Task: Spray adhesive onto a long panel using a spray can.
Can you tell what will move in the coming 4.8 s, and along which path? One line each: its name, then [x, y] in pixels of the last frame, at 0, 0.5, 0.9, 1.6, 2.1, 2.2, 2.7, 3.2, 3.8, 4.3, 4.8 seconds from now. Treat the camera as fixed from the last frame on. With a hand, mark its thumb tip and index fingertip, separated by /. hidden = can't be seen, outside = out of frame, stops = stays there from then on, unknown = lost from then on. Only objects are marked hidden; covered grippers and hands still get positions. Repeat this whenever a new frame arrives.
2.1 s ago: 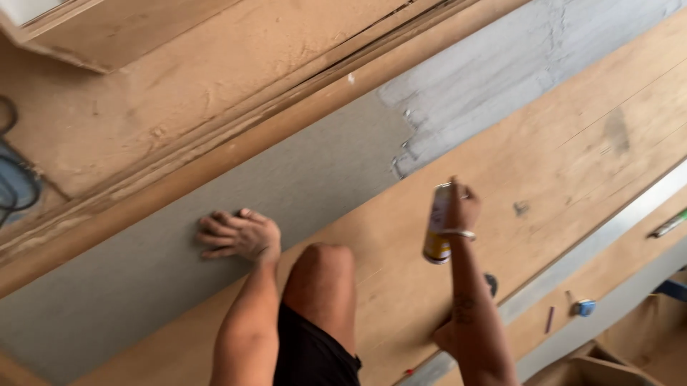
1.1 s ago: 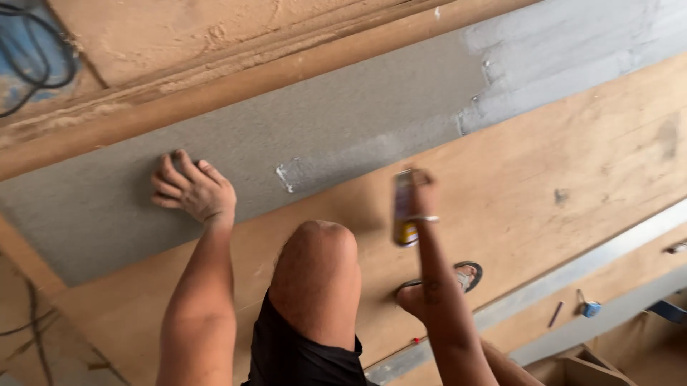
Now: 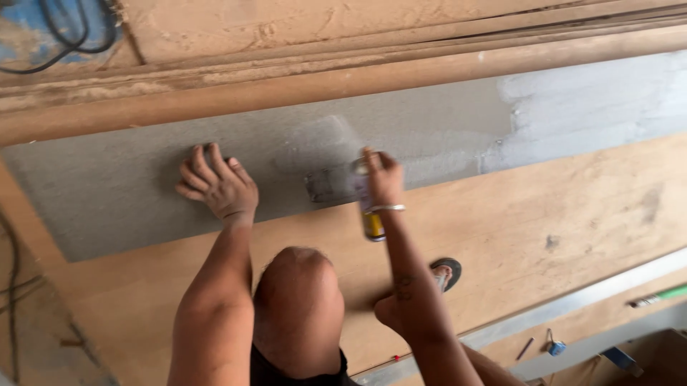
white and yellow spray adhesive can: [369, 202] [502, 177] [400, 182] [375, 175] [476, 161] [494, 157] [429, 165] [309, 194] [506, 182] [370, 213] [402, 216]
right hand: [366, 149]/[365, 162] [540, 123]/[526, 140] [408, 125]/[404, 143] [370, 118]/[371, 138] [497, 104]/[489, 122] [519, 101]/[513, 122] [437, 105]/[435, 128] [283, 144]/[295, 155] [539, 127]/[528, 152] [363, 167]/[360, 170] [402, 172]/[398, 178]

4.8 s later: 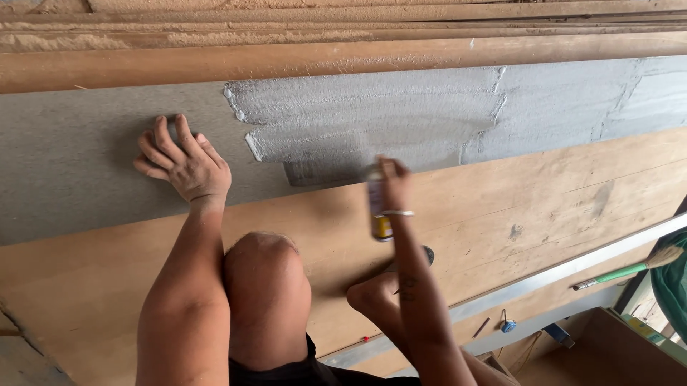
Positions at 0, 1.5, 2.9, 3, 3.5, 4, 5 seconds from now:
white and yellow spray adhesive can: [379, 203] [408, 210] [390, 225] [411, 223] [438, 218] [330, 243] [518, 325]
right hand: [381, 158]/[376, 164] [422, 168]/[415, 181] [399, 183]/[393, 195] [429, 181]/[421, 192] [458, 174]/[452, 193] [319, 210]/[321, 214] [580, 315]/[561, 314]

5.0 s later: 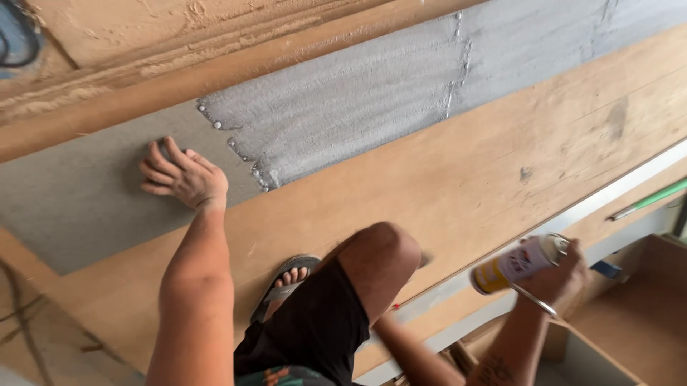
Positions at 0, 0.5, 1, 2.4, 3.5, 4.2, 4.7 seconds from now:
white and yellow spray adhesive can: [518, 265] [498, 313] [455, 244] [384, 227] [208, 293] [180, 300] [291, 261]
left hand: [190, 152]/[167, 137] [192, 145]/[172, 135] [195, 154]/[168, 136] [176, 363]/[151, 359] [123, 344]/[128, 341] stops
right hand: [577, 243]/[558, 246] [544, 295]/[528, 292] [483, 211]/[472, 222] [398, 180]/[397, 197] [176, 252]/[187, 262] [135, 272]/[153, 271] [280, 214]/[285, 228]

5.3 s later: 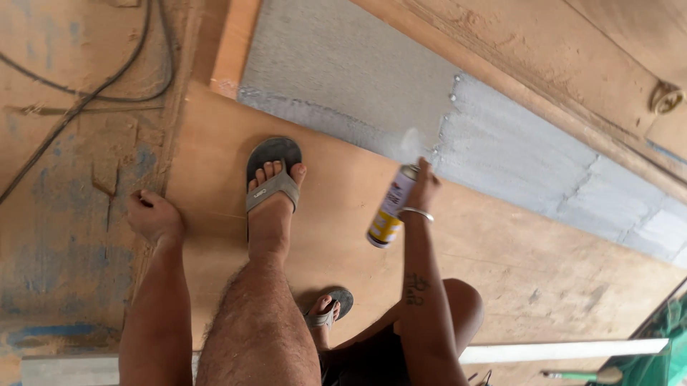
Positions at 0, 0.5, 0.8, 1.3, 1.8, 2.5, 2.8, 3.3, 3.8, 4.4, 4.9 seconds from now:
white and yellow spray adhesive can: [393, 206] [298, 183] [396, 197] [384, 181] [307, 159] [402, 155] [312, 130] [441, 162] [362, 111] [379, 153] [418, 161]
left hand: [145, 191]/[144, 193] [145, 192]/[144, 194] [147, 194]/[140, 194] [148, 194]/[153, 201] [147, 192]/[154, 200] [149, 193]/[153, 200] [148, 194]/[155, 200] [149, 194]/[152, 198] [154, 197]/[157, 201] stops
right hand: [423, 159]/[411, 172] [295, 123]/[296, 144] [426, 146]/[417, 162] [411, 128]/[403, 144] [308, 94]/[305, 113] [433, 96]/[425, 110] [306, 58]/[306, 83] [479, 106]/[470, 124] [380, 36]/[372, 55] [403, 87]/[393, 104] [451, 100]/[447, 111]

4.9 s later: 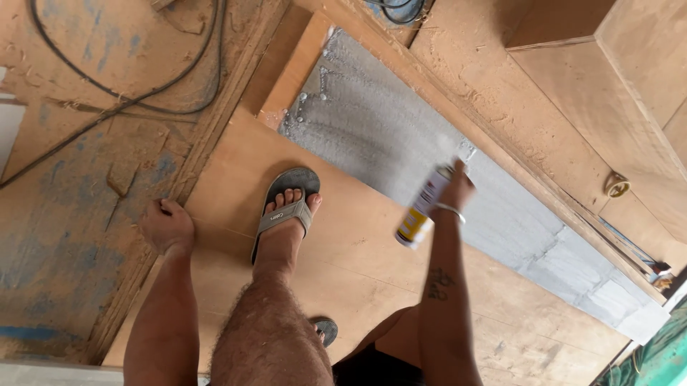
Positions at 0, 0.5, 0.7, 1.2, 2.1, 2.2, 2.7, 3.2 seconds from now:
white and yellow spray adhesive can: [424, 206] [347, 210] [397, 235] [382, 201] [454, 260] [447, 253] [392, 273] [383, 283]
left hand: [167, 200]/[168, 206] [167, 198]/[168, 205] [166, 197]/[166, 202] [165, 197]/[163, 199] [157, 195]/[152, 196] [156, 193]/[150, 195] [300, 129]/[287, 93] [305, 106]/[289, 81]
right hand: [460, 159]/[454, 167] [359, 159]/[356, 166] [435, 195]/[418, 206] [408, 157]/[399, 163] [503, 246]/[482, 243] [492, 246]/[466, 238] [406, 267]/[379, 256] [385, 281]/[369, 273]

